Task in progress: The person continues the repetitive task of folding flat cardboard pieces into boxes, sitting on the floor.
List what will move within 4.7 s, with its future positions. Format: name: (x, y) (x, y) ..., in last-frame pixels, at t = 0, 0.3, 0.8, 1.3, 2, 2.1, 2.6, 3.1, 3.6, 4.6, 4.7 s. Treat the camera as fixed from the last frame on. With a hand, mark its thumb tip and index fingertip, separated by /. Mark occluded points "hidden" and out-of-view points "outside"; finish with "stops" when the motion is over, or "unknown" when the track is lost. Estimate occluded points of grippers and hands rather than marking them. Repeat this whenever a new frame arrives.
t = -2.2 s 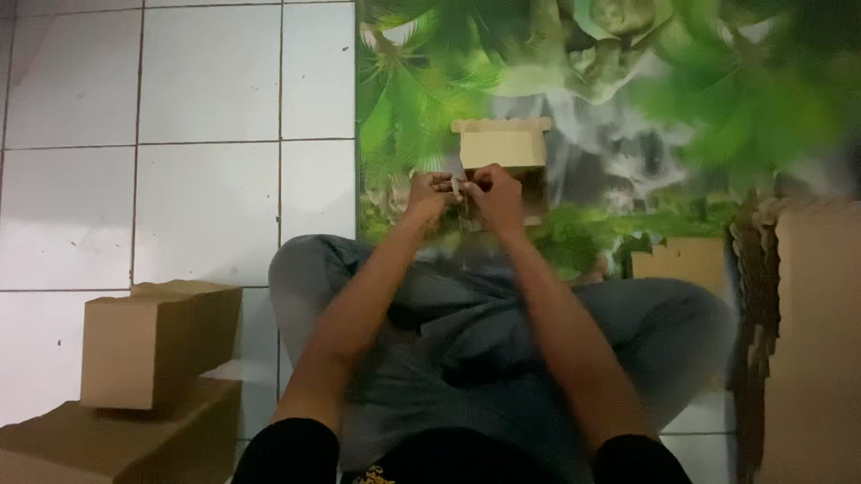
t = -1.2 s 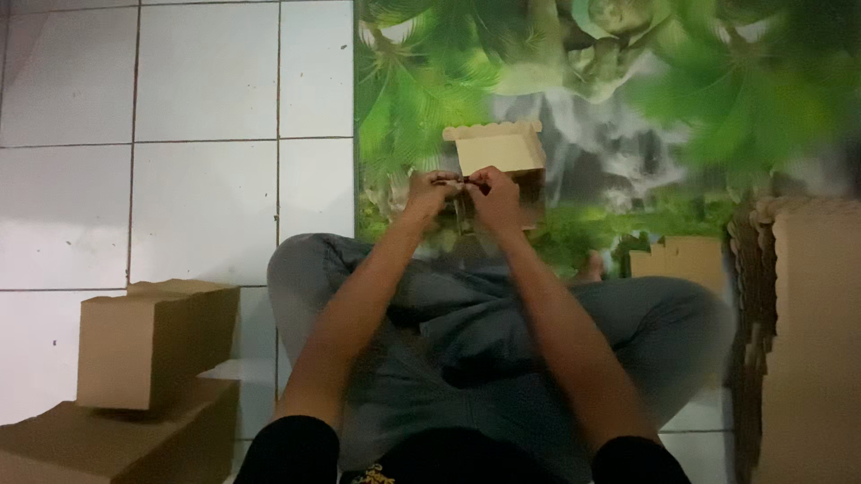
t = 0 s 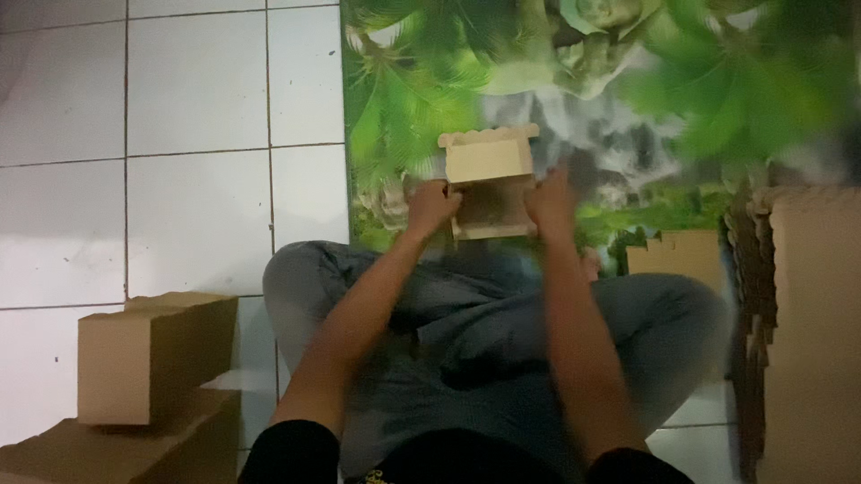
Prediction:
small cardboard box with scalloped lid: (491, 181) (476, 180) (418, 156) (405, 142) (481, 125) stops
left hand: (459, 193)/(445, 207) (432, 184)/(429, 187) (465, 205)/(458, 211) (426, 177)/(431, 186) (449, 188)/(451, 191) (460, 187)/(455, 190) (458, 183)/(448, 172) (460, 185)/(449, 169) (449, 182)/(442, 167) (460, 181)/(454, 168) (459, 183)/(455, 170)
right hand: (532, 194)/(551, 174) (507, 195)/(514, 180) (486, 196)/(491, 192) (455, 199)/(454, 198) (463, 190)/(470, 182) (465, 186)/(471, 180) (475, 181)/(479, 170) (471, 185)/(474, 171) stops

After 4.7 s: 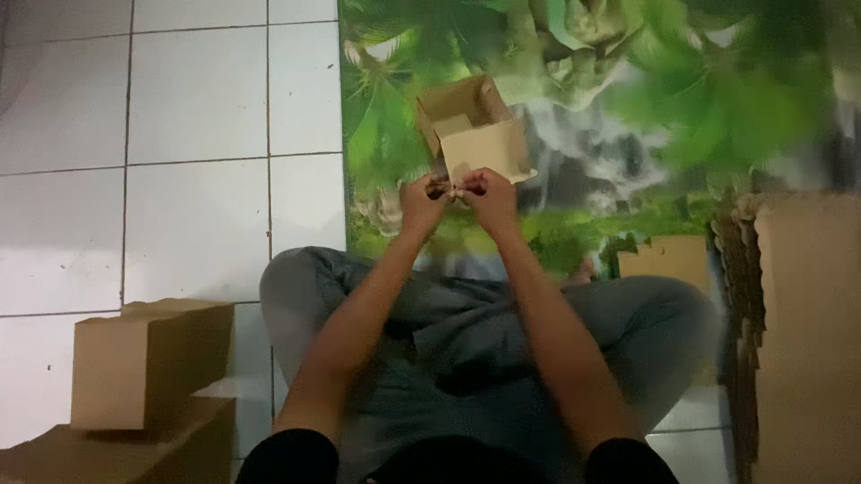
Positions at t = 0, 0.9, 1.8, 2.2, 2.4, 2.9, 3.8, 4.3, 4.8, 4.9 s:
small cardboard box with scalloped lid: (472, 132) (474, 135) (448, 136) stops
left hand: (453, 192)/(448, 181) (451, 193)/(447, 192) (466, 206)/(468, 203) (453, 196)/(449, 194) (457, 194)/(455, 194) (458, 193)/(454, 191) (453, 196)/(458, 182) (460, 198)/(463, 186) stops
right hand: (460, 192)/(465, 180) (461, 191)/(467, 184) (480, 192)/(486, 180) (473, 202)/(477, 190) (469, 202)/(478, 186) (471, 201)/(477, 187) (471, 201)/(481, 186) (468, 201)/(475, 190) stops

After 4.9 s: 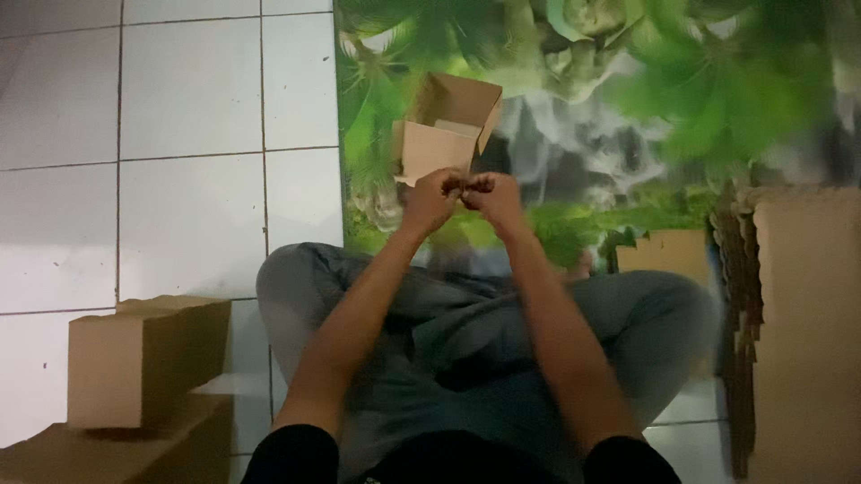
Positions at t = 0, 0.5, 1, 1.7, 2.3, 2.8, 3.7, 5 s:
small cardboard box with scalloped lid: (448, 129) (447, 130) (446, 130) (446, 126) (444, 125) (439, 122) (440, 159) (442, 180)
left hand: (458, 186)/(464, 181) (453, 189)/(464, 182) (460, 190)/(467, 183) (464, 192)/(461, 192) (463, 185)/(459, 187) (450, 175)/(443, 176) (390, 180)/(385, 178) (398, 161)/(391, 139)
right hand: (465, 194)/(469, 187) (467, 190)/(467, 182) (472, 186)/(468, 183) (472, 187)/(470, 186) (470, 186)/(470, 186) (483, 183)/(465, 180) (497, 156)/(519, 143) (481, 178)/(484, 169)

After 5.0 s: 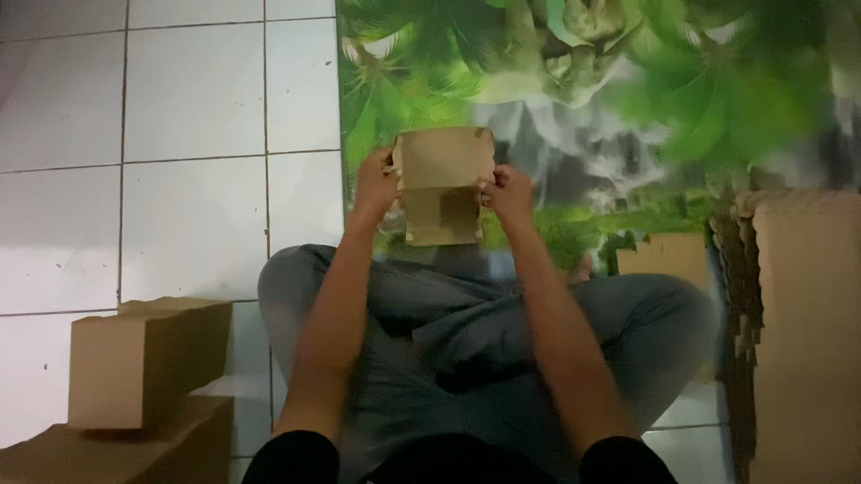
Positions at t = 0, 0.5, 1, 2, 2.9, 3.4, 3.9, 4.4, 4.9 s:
small cardboard box with scalloped lid: (443, 184) (443, 192) (451, 186) (456, 184) (507, 148) (352, 119) (233, 164) stops
left hand: (398, 166)/(392, 144) (397, 154)/(406, 150) (411, 204)/(411, 206) (410, 199)/(415, 200) (466, 178)/(439, 165) (291, 181)/(279, 182) (296, 178)/(277, 197) (246, 245)/(248, 254) (241, 331)/(230, 330)
right hand: (481, 182)/(484, 174) (503, 179)/(494, 172) (488, 210)/(493, 202) (476, 207)/(478, 176) (492, 192)/(488, 198) (322, 122)/(328, 99) (351, 128)/(373, 96) (467, 267)/(464, 254) (485, 281)/(479, 262)

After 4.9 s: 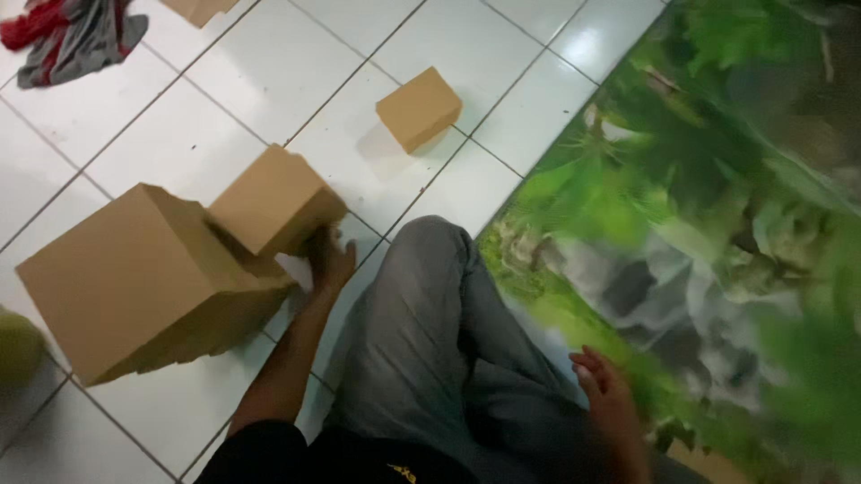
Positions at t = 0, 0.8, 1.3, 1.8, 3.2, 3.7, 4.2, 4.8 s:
flat scalloped cardboard sheet: outside outside outside outside outside outside outside (684, 259)
stack of small cardboard boxes: (278, 204) (240, 196) hidden hidden hidden hidden hidden (411, 189)
left hand: (352, 240)/(340, 231) (356, 199)/(356, 189) (463, 258)/(476, 251) (531, 260)/(550, 248) outside outside outside (626, 255)/(600, 243)
right hand: (584, 369)/(583, 349) (555, 399)/(567, 380) outside outside outside outside outside (641, 273)/(649, 266)

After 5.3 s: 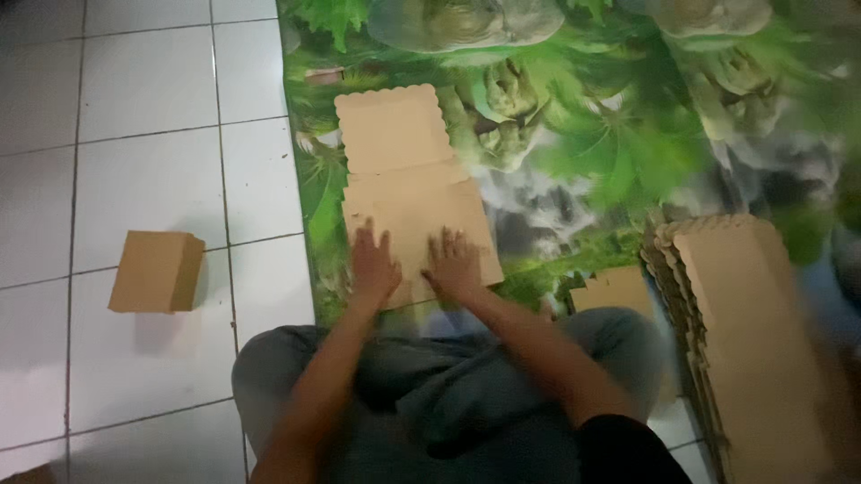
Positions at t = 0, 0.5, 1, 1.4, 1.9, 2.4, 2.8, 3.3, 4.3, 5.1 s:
flat scalloped cardboard sheet: (410, 195) (405, 203) (403, 199) (399, 199) (398, 219) (404, 219) (401, 204) (402, 202) (408, 195) (409, 185)
left hand: (396, 258)/(383, 233) (401, 257)/(386, 230) (400, 263)/(385, 232) (401, 258)/(384, 227) (397, 269)/(383, 241) (396, 266)/(386, 258) (414, 283)/(406, 259) (399, 258)/(377, 241) (450, 256)/(438, 231) (363, 254)/(333, 241)
right hand: (424, 274)/(434, 240) (419, 280)/(419, 250) (369, 201)/(383, 180) (410, 201)/(420, 180) (413, 317)/(411, 281) (423, 287)/(432, 287) (426, 266)/(440, 241) (414, 268)/(437, 242) (465, 251)/(478, 232) (386, 256)/(394, 230)

